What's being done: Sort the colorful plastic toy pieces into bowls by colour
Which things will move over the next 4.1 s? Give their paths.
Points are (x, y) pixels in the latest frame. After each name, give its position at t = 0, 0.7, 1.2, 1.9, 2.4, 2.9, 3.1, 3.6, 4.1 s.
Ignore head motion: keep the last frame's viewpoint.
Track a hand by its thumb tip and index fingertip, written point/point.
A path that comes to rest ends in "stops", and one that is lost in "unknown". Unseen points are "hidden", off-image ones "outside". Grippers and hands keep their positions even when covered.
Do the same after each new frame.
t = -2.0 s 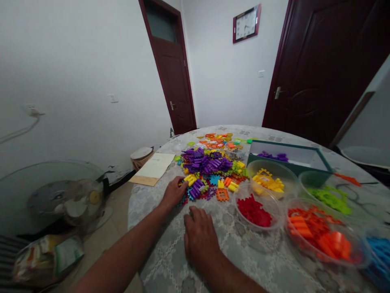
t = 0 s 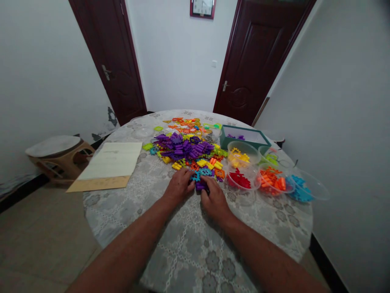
teal square frame piece: hidden hidden (182, 174) (189, 175) (186, 174) (195, 181) (198, 187) (199, 186) (196, 183)
orange square grid piece: hidden hidden (174, 171) (190, 159) (190, 162) (201, 166) (209, 175) (209, 174) (205, 169)
light blue toy piece: hidden hidden hidden (205, 172) (203, 169) (214, 166) (219, 165) (233, 161) (307, 169)
red ring piece: hidden (217, 188) (217, 188) (217, 182) (217, 178) hidden hidden hidden hidden
left hand: (194, 183)/(197, 176) (195, 186)/(197, 176) (184, 172)/(182, 165) (186, 154)/(191, 156) (187, 156)/(192, 156) (198, 161)/(203, 160) (206, 169)/(210, 168) (208, 170)/(210, 167) (203, 164)/(206, 164)
right hand: (205, 191)/(199, 177) (205, 190)/(198, 180) (206, 188)/(199, 181) (186, 202)/(184, 198) (206, 188)/(203, 185) (243, 166)/(244, 156) (231, 171)/(230, 160) (243, 165)/(237, 161) (317, 173)/(316, 168)

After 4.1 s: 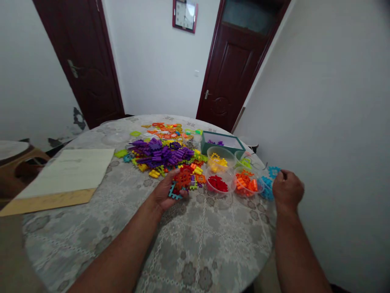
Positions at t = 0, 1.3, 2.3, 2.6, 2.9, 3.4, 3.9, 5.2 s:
orange square grid piece: (184, 177) (186, 182) (189, 181) (192, 182) (214, 173) (239, 169) hidden hidden
left hand: (182, 171)/(186, 171) (185, 173)/(189, 176) (185, 171)/(190, 173) (189, 174)/(193, 176) (184, 170)/(190, 175) (183, 169)/(187, 172) (174, 163)/(186, 172) (185, 175)/(188, 170)
right hand: (281, 174)/(280, 171) (223, 167)/(221, 162) (204, 181)/(201, 169) (200, 183)/(196, 175) (221, 173)/(218, 168) (246, 168)/(243, 164) (204, 184)/(200, 173) (221, 180)/(220, 172)

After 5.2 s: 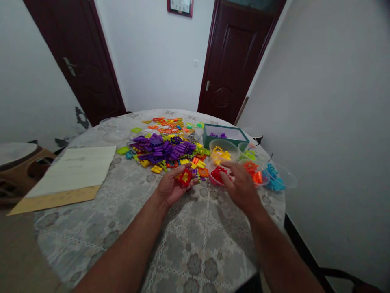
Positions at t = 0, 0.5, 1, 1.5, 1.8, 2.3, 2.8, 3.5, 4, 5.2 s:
red square frame piece: (185, 177) (199, 174) hidden hidden hidden hidden hidden hidden hidden hidden
yellow gear piece: (185, 177) (185, 178) (184, 176) (192, 177) (199, 177) (197, 179) (198, 178) (240, 157) hidden hidden
left hand: (186, 169)/(189, 164) (188, 166)/(194, 166) (184, 168)/(189, 165) (193, 168)/(194, 171) (200, 174)/(199, 174) (200, 175)/(198, 177) (201, 175)/(198, 176) (183, 166)/(180, 167) (194, 191)/(189, 166) (184, 179)/(184, 162)
right hand: (223, 173)/(221, 165) (195, 182)/(199, 163) (222, 171)/(225, 160) (196, 185)/(192, 175) (204, 182)/(201, 170) (197, 189)/(200, 171) (199, 188)/(200, 172) (241, 160)/(243, 153) (214, 151)/(210, 146) (182, 169)/(182, 165)

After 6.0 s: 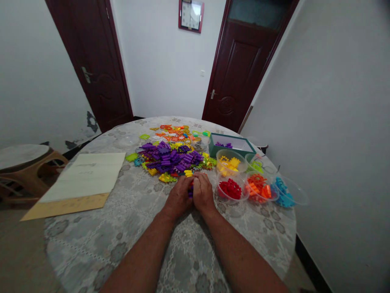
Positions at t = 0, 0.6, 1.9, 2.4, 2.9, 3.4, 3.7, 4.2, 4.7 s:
left hand: (194, 192)/(198, 180) (195, 198)/(201, 180) (190, 182)/(189, 174) (193, 182)/(191, 173) (201, 189)/(191, 170) (184, 178)/(184, 169) (191, 177)/(186, 169) (189, 176)/(185, 169) (186, 176)/(182, 169)
right hand: (197, 179)/(191, 177) (200, 175)/(193, 178) (204, 175)/(194, 173) (204, 172)/(193, 170) (208, 169)/(195, 162) (204, 170)/(195, 162) (200, 175)/(192, 165) (204, 173)/(194, 165) (209, 171)/(201, 165)

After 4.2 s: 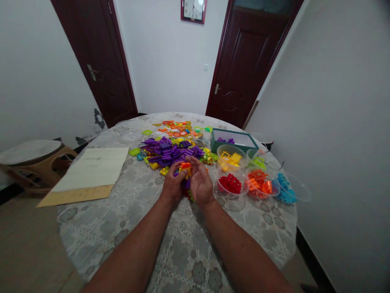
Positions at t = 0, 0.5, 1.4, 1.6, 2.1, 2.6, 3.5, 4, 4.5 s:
purple ridged block: hidden hidden (174, 177) (175, 178) (175, 180) (173, 180) (179, 189) (180, 191) (181, 194)
yellow ridged block: hidden hidden hidden hidden hidden hidden (184, 177) (185, 178) (223, 159)
left hand: (188, 171)/(185, 164) (184, 170)/(182, 164) (175, 166)/(173, 162) (178, 167)/(174, 163) (177, 168)/(174, 163) (175, 169)/(172, 164) (179, 170)/(177, 166) (181, 171)/(179, 166) (185, 173)/(183, 169)
right hand: (201, 167)/(192, 160) (207, 166)/(198, 160) (181, 182)/(180, 169) (183, 183)/(179, 170) (190, 174)/(186, 166) (189, 172)/(189, 166) (194, 173)/(191, 169) (191, 178)/(188, 176) (223, 160)/(221, 153)

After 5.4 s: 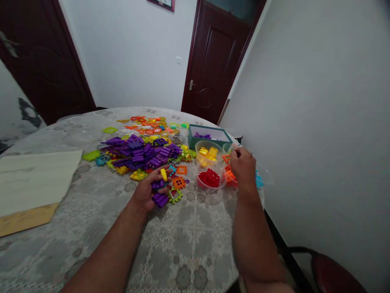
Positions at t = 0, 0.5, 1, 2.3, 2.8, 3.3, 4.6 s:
purple ridged block: (160, 199) (160, 203) (158, 202) (190, 142) hidden hidden hidden
purple ridged block: (158, 185) (161, 189) (160, 187) (156, 173) (163, 171) (171, 179) hidden
small yellow block: (164, 174) (168, 175) (181, 163) hidden hidden hidden hidden
teal grid piece: hidden hidden hidden (155, 184) (160, 186) (161, 187) (185, 171)
left hand: (163, 178)/(165, 167) (169, 179)/(169, 168) (166, 177)/(167, 168) (155, 177)/(155, 165) (163, 175)/(163, 166) (166, 175)/(171, 170) (156, 164)/(166, 168)
right hand: (233, 153)/(229, 153) (202, 161)/(197, 154) (183, 168)/(180, 158) (195, 144)/(192, 142) (170, 174)/(162, 164) (174, 181)/(167, 177) (194, 171)/(189, 166)

